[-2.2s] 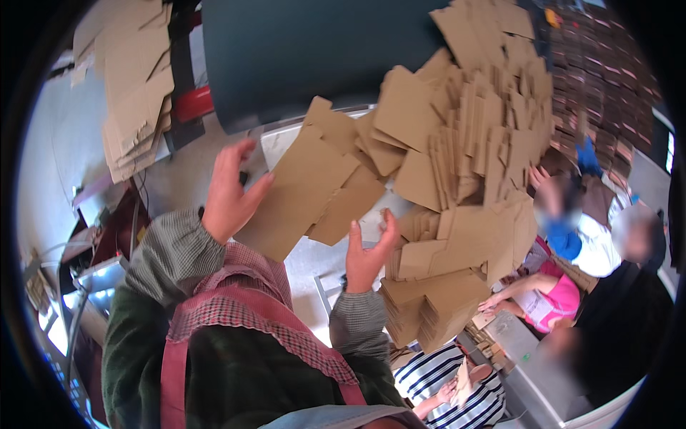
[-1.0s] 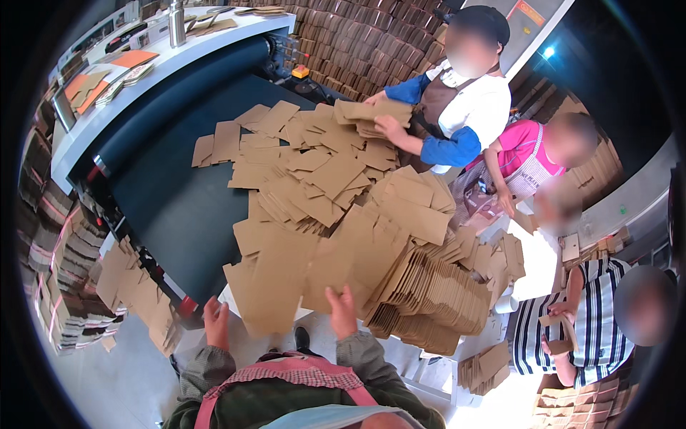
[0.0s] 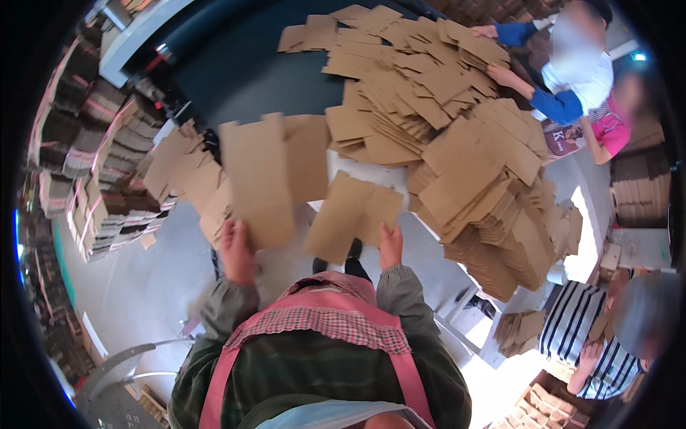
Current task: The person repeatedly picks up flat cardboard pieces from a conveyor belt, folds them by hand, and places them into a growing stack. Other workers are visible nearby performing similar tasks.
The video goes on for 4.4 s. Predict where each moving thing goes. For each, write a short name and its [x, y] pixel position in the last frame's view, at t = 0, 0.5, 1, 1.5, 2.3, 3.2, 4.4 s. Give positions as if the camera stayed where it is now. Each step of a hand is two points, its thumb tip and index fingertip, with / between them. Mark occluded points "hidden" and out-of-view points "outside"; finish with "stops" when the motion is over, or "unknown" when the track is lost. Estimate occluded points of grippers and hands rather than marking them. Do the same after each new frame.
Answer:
flat brown cardboard blank: [352, 217] [376, 201] [373, 209] stops
flat brown cardboard blank: [271, 174] [316, 201] [333, 203] [338, 185] stops
flat brown cardboard blank: [463, 172] [463, 172] [467, 161] [462, 167] [431, 204] [382, 218] [389, 254]
left hand: [239, 223]/[243, 219] [276, 229]/[279, 227] [293, 223]/[282, 217] [434, 154]/[429, 134] [424, 269]/[445, 231] [357, 215]/[358, 195] [376, 255]/[376, 232]
right hand: [387, 224]/[394, 218] [374, 212]/[395, 193] [426, 181]/[454, 165] [451, 186]/[475, 192] [438, 213]/[433, 196] [425, 194]/[437, 185] [410, 255]/[411, 237]

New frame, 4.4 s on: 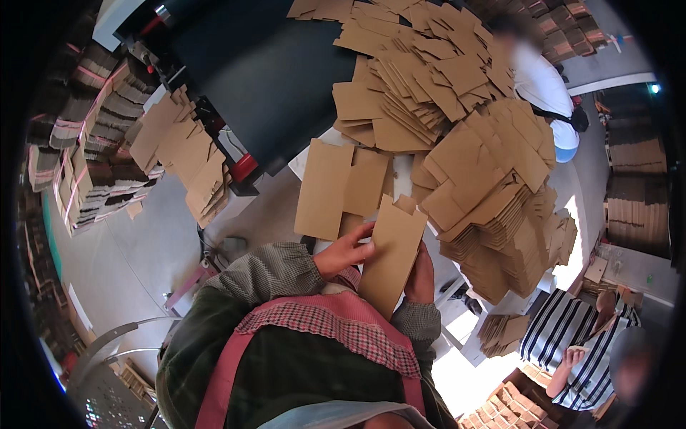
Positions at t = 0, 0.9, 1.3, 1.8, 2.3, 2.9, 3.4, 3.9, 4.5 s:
flat brown cardboard blank: [377, 188] [377, 188] [377, 188] [377, 188] [359, 187] [492, 79] [491, 59] stops
flat brown cardboard blank: [337, 188] [321, 185] [234, 154] [314, 210] [281, 189] [314, 197] [316, 192] [329, 179] [318, 152]
flat brown cardboard blank: [391, 252] [425, 222] [394, 212] [272, 165] [237, 172] [281, 168] [291, 161] [306, 149] hidden
left hand: [376, 249]/[375, 223] [283, 193]/[283, 190] [199, 186]/[205, 185] [269, 206]/[272, 202] [244, 200]/[240, 190] [276, 196]/[276, 186] [288, 196]/[275, 180] [303, 184]/[287, 166] [437, 162]/[435, 137]
right hand: [411, 252]/[412, 231] [453, 240]/[455, 230] [424, 219]/[426, 211] [350, 205]/[352, 196] [358, 196]/[391, 176] [507, 128]/[503, 130] [492, 90]/[491, 94] [453, 187]/[484, 187] [457, 187]/[481, 195]

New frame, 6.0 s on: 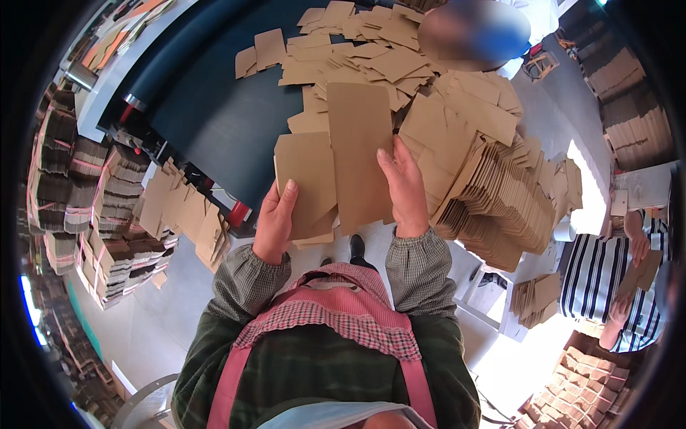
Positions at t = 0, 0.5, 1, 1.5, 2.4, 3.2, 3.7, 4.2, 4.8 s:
flat brown cardboard blank: [341, 166] [348, 172] [348, 176] [348, 180] [422, 234] [514, 291] [534, 305] [577, 300] [595, 279]
left hand: [296, 185]/[307, 171] [291, 178]/[319, 177] [302, 177]/[337, 178] [307, 180]/[340, 181] [370, 218]/[387, 215] [472, 295]/[476, 258] [499, 303]/[502, 271] [552, 292]/[550, 268] [571, 271]/[567, 252]
right hand: [379, 152]/[385, 136] [364, 185]/[383, 151] [359, 202]/[395, 159] [358, 203]/[393, 160] [413, 262]/[449, 234] [486, 298]/[519, 279] [508, 313]/[533, 299] [559, 304]/[564, 286] [576, 279]/[578, 262]

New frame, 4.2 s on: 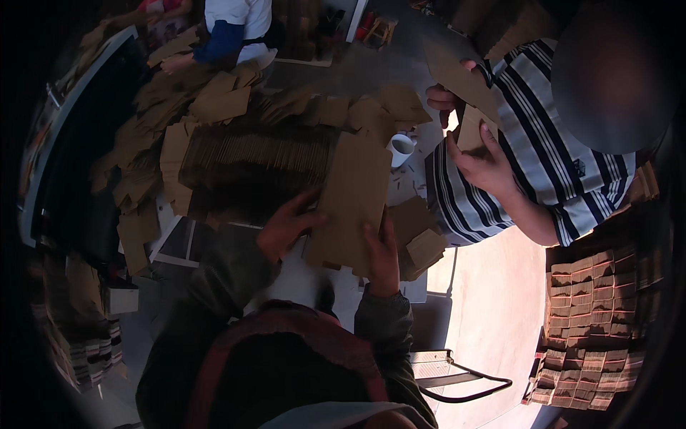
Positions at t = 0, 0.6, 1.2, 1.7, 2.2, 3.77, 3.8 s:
flat brown cardboard blank: [349, 202] [385, 165] [388, 168] [382, 171] [385, 180] hidden hidden
left hand: [323, 216]/[324, 192] [363, 177]/[359, 163] [361, 168]/[358, 160] [353, 176]/[353, 165] [361, 183]/[357, 171] [390, 213]/[394, 187] [377, 214]/[379, 188]
right hand: [365, 226]/[375, 202] [400, 184]/[403, 166] [403, 182]/[404, 160] [398, 188]/[399, 166] [403, 195]/[403, 173] [412, 224]/[396, 218] [410, 227]/[395, 221]

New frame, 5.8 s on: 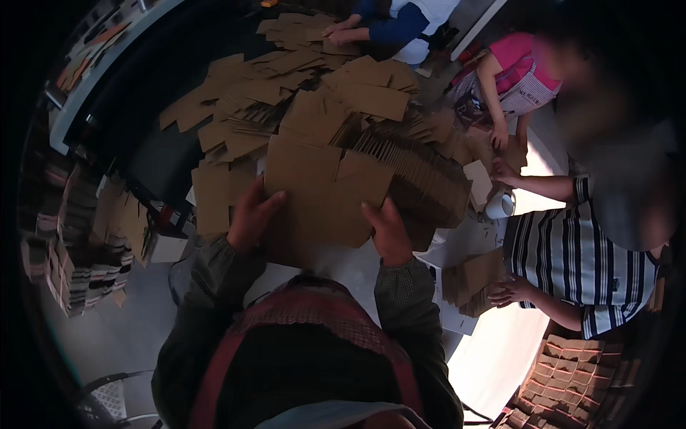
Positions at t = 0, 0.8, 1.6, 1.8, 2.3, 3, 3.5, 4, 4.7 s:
flat brown cardboard blank: [322, 198] [288, 143] [310, 124] stops
flat brown cardboard blank: [327, 202] [381, 198] [319, 189] [274, 188] [235, 211] [233, 199] [239, 196] [248, 207] [271, 211]
left hand: [283, 196]/[278, 173] [257, 135]/[257, 138] [277, 163]/[297, 162] [246, 181]/[256, 172] [214, 192]/[226, 180] [218, 195]/[214, 176] [224, 200]/[226, 176] [237, 185]/[229, 165] [257, 211]/[230, 174]
right hand: [363, 203]/[363, 181] [430, 226]/[450, 210] [365, 198]/[386, 185] [318, 181]/[330, 169] [271, 173]/[269, 170] [266, 167]/[273, 164] [278, 165]/[287, 163] [265, 162]/[255, 167] [311, 164]/[285, 164]

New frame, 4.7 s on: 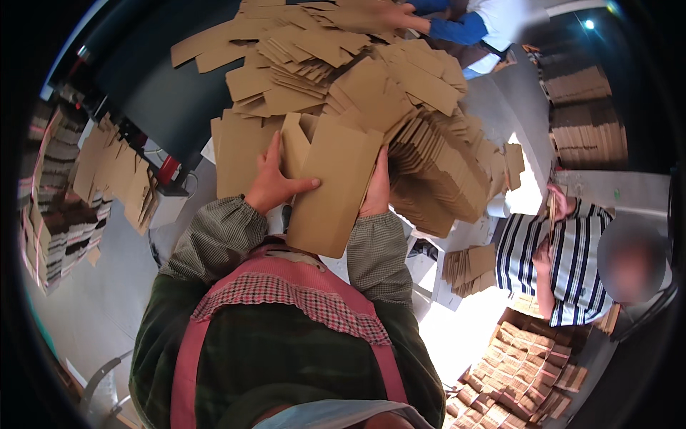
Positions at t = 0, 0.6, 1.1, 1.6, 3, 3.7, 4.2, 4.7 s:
flat brown cardboard blank: [330, 184] [331, 212] [311, 208] [276, 220] [273, 125] [313, 48] [322, 43] [322, 43]
left hand: [315, 183]/[276, 133] [332, 202]/[311, 163] [337, 165]/[327, 153] [284, 176]/[276, 164] [255, 46]/[246, 32] [295, 110]/[295, 102] [391, 156]/[387, 140] [395, 148]/[397, 129]
right hand: [384, 146]/[352, 138] [375, 211]/[370, 187] [359, 202]/[373, 181] [315, 210]/[318, 197] [328, 96]/[315, 91] [345, 33]/[347, 29] [402, 142]/[407, 135] [401, 138]/[411, 130]

